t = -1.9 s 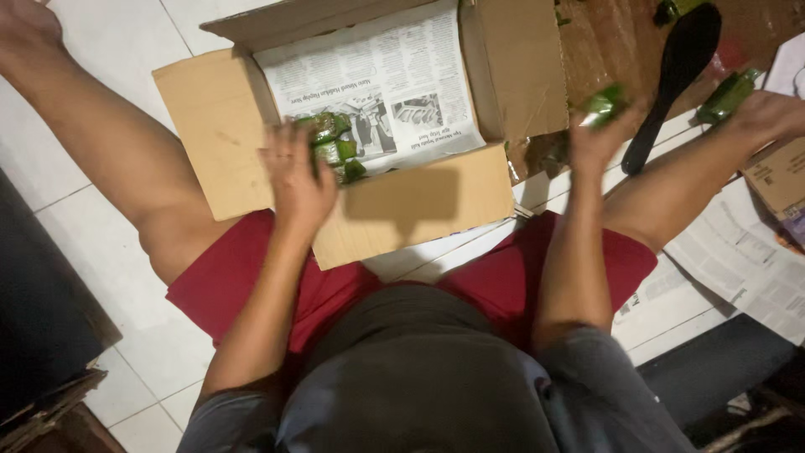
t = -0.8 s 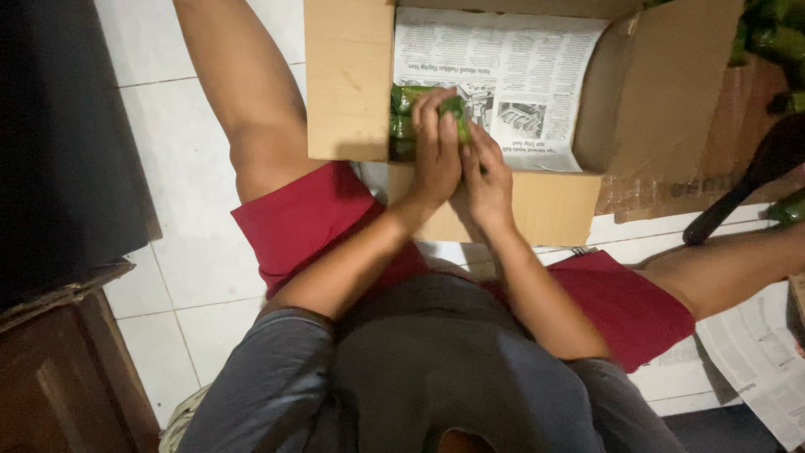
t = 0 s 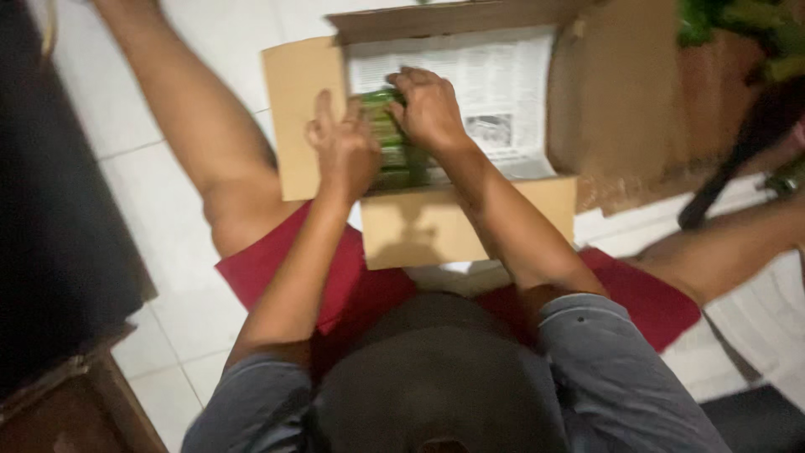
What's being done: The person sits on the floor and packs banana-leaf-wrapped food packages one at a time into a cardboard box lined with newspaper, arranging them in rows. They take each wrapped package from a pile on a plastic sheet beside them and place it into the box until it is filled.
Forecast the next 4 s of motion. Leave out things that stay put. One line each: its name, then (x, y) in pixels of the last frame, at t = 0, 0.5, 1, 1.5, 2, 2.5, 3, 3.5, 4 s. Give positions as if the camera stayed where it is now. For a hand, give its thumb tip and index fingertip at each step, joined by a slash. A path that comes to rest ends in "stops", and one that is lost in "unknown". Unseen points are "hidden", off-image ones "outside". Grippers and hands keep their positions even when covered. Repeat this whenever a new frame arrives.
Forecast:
banana-leaf food package: (785, 180) (785, 180) outside outside (568, 150) (427, 153) (385, 78) (363, 81) (378, 80)
left hand: (367, 129)/(367, 112) (366, 135)/(361, 114) (353, 141)/(350, 125) (345, 149)/(342, 130) (520, 171)/(522, 122) (406, 146)/(405, 116) (375, 69)/(364, 77) (365, 117)/(365, 90) (390, 134)/(391, 93)
right hand: (392, 95)/(388, 69) (566, 138)/(595, 111) (790, 126)/outside outside (553, 181)/(602, 130) (443, 181)/(451, 152) (389, 72)/(383, 60) (383, 96)/(378, 64) (573, 186)/(609, 162)

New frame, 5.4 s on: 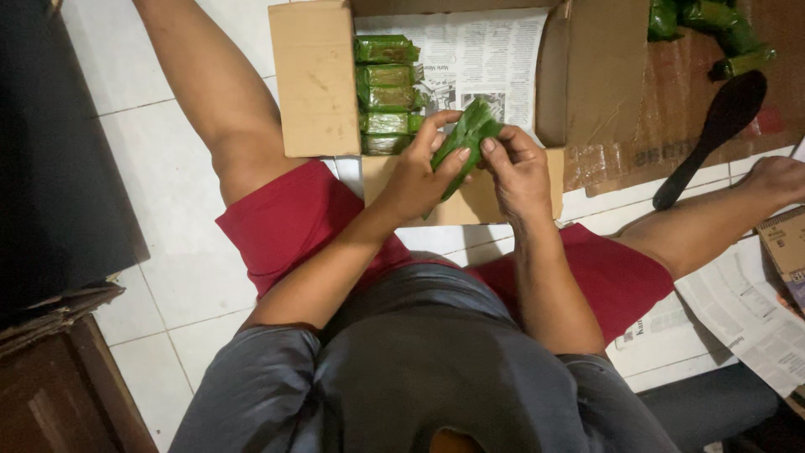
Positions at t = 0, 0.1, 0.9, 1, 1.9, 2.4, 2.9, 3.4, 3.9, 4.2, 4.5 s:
loosely wrapped banana-leaf package: (463, 142) (456, 153) (481, 132) (492, 129) (454, 120) (452, 112) (461, 141) (457, 163) (455, 161) (461, 162) (474, 153)
left hand: (463, 154)/(458, 119) (462, 152)/(462, 118) (451, 120)/(458, 90) (450, 126)/(453, 95) (447, 113)/(454, 94) (446, 114)/(453, 96) (461, 147)/(456, 101) (456, 157)/(461, 133) (451, 141)/(458, 121) (443, 141)/(453, 132) (461, 158)/(457, 141)
right hand: (486, 145)/(486, 134) (478, 157)/(476, 142) (486, 154)/(484, 124) (493, 152)/(495, 121) (502, 125)/(481, 113) (478, 164)/(477, 154) (485, 131)/(481, 114) (478, 145)/(487, 125) (469, 149)/(483, 116) (455, 170)/(462, 141) (472, 150)/(497, 111)

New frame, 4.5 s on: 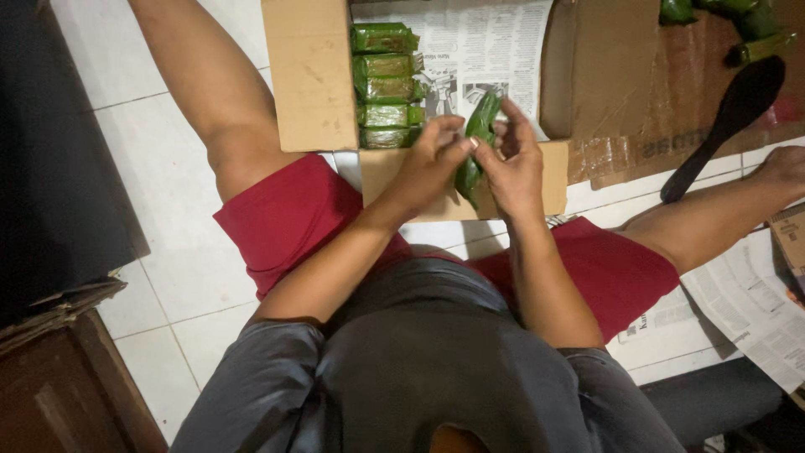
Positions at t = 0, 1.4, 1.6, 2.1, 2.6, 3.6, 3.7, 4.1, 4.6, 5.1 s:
loosely wrapped banana-leaf package: (475, 143) (465, 166) (466, 176) (457, 179) (464, 186) (462, 171) (456, 165) (449, 169) (452, 185) (462, 195)
small metal stapler: (555, 220) (555, 220) (555, 220) hidden hidden hidden (596, 192) (577, 190) (519, 179) (510, 204)
left hand: (463, 149)/(459, 131) (471, 157)/(474, 126) (470, 158)/(478, 134) (467, 157)/(475, 153) (466, 150)/(483, 157) (461, 135)/(477, 141) (454, 125)/(472, 130) (452, 128)/(466, 137) (457, 140)/(475, 147) (475, 157)/(487, 166)
right hand: (474, 141)/(500, 100) (483, 157)/(484, 135) (483, 152)/(487, 145) (481, 161)/(477, 140) (495, 157)/(493, 155) (547, 199)/(559, 174) (566, 188)/(585, 166) (604, 184)/(606, 146) (506, 191)/(513, 147) (480, 214)/(498, 166)

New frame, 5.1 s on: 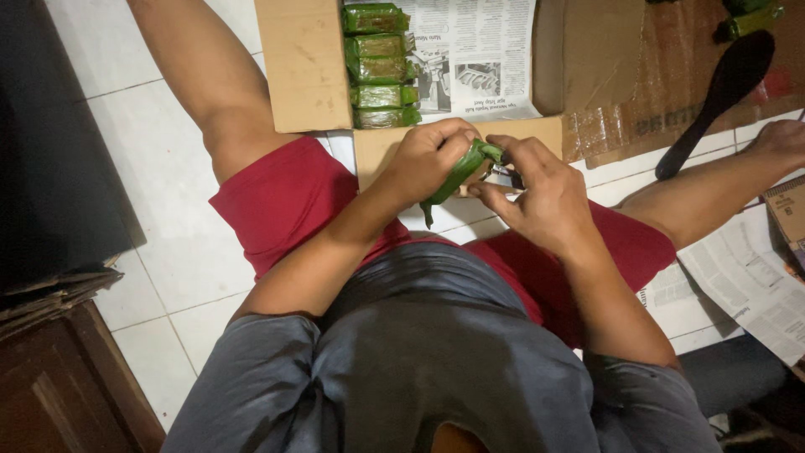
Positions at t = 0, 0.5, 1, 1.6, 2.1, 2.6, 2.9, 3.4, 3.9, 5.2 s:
loosely wrapped banana-leaf package: (459, 172) (459, 168) (456, 177) (472, 139) (524, 79) hidden hidden hidden hidden hidden
small metal stapler: (507, 174) (492, 164) (484, 165) (492, 176) hidden hidden hidden (578, 160) stops
banana-leaf food package: (751, 23) (751, 23) (751, 23) (751, 23) (751, 23) (751, 23) (751, 23) (689, 40) (636, 54) (505, 68)
banana-leaf food package: hidden hidden hidden hidden outside outside outside outside (612, 86) (448, 108)
left hand: (471, 133)/(483, 143) (474, 148)/(474, 147) (461, 147)/(463, 155) (453, 101)/(474, 79) (410, 119)/(414, 105) (410, 124)/(413, 105) (404, 130)/(406, 106) (389, 142)/(397, 116) (389, 144)/(399, 120) (451, 100)/(455, 84)
right hand: (477, 189)/(493, 139) (477, 182)/(491, 149) (482, 178)/(492, 148) (469, 169)/(468, 154) (552, 95)/(550, 83) outside (603, 104)/(616, 97) outside (615, 84)/(618, 61) (515, 90)/(520, 67)

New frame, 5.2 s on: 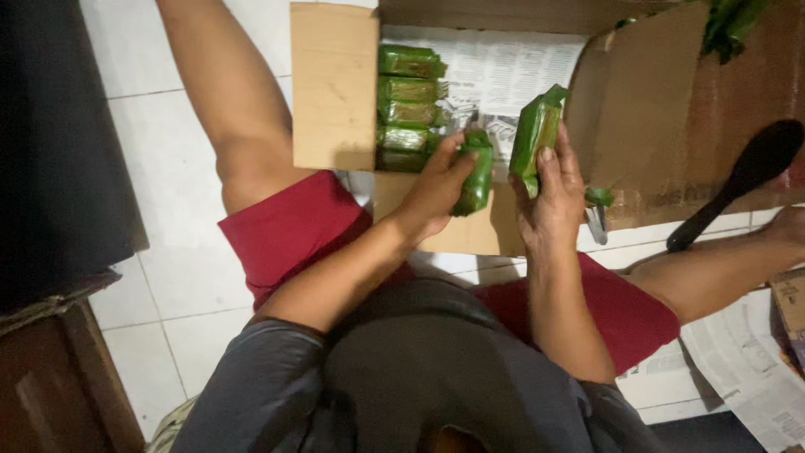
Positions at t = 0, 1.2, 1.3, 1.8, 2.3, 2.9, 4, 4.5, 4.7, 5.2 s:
banana-leaf food package: (537, 136) (404, 33) stops
banana-leaf food package: hidden hidden hidden hidden (666, 122) (659, 165) (484, 148) (460, 153) (442, 155) (447, 157)
left hand: (474, 153)/(481, 134) (386, 67)/(394, 30) (388, 68)/(392, 28) (388, 78)/(384, 19) (417, 145)/(429, 99) (509, 189)/(513, 156) (469, 114)/(480, 105) (453, 152)/(456, 136) (447, 187)/(441, 165) (435, 185)/(428, 166)
right hand: (543, 156)/(551, 130) (404, 20)/(427, 13) (404, 19)/(427, 17) (647, 166)/(661, 153) (663, 104)/(702, 95) (642, 161)/(688, 148) (492, 158)/(483, 128) (460, 153)/(451, 138) (437, 158)/(435, 145) (713, 114)/(719, 101)

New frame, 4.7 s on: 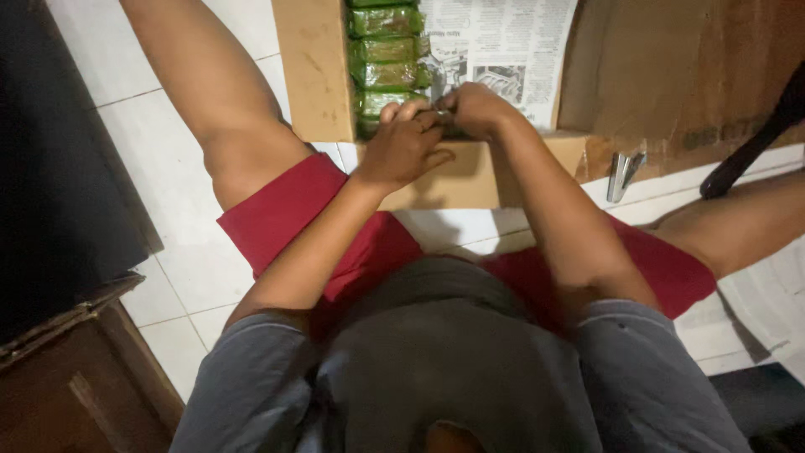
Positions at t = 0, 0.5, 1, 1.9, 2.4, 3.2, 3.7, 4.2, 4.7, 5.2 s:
banana-leaf food package: hidden hidden hidden (517, 152) (484, 116) (445, 99) stops
banana-leaf food package: hidden hidden hidden (486, 130) (469, 122) hidden hidden hidden hidden hidden
banana-leaf food package: hidden hidden hidden hidden hidden hidden hidden outside (683, 118) (552, 122)
banana-leaf food package: hidden hidden hidden hidden hidden hidden hidden hidden (654, 130) (505, 134)
left hand: (450, 156)/(442, 133) (438, 156)/(428, 135) (431, 157)/(426, 132) (486, 136)/(487, 105) (481, 102)/(479, 71) (466, 142)/(442, 106) (447, 151)/(428, 122) (441, 153)/(426, 123) (474, 153)/(470, 113) (507, 126)/(504, 78)
right hand: (439, 125)/(435, 110) (761, 29)/(769, 11) (568, 93)/(609, 52) (522, 174)/(579, 115) (489, 133)/(500, 98) (438, 89)/(436, 73) outside (625, 1)/outside (656, 125)/(708, 90) (547, 146)/(580, 103)

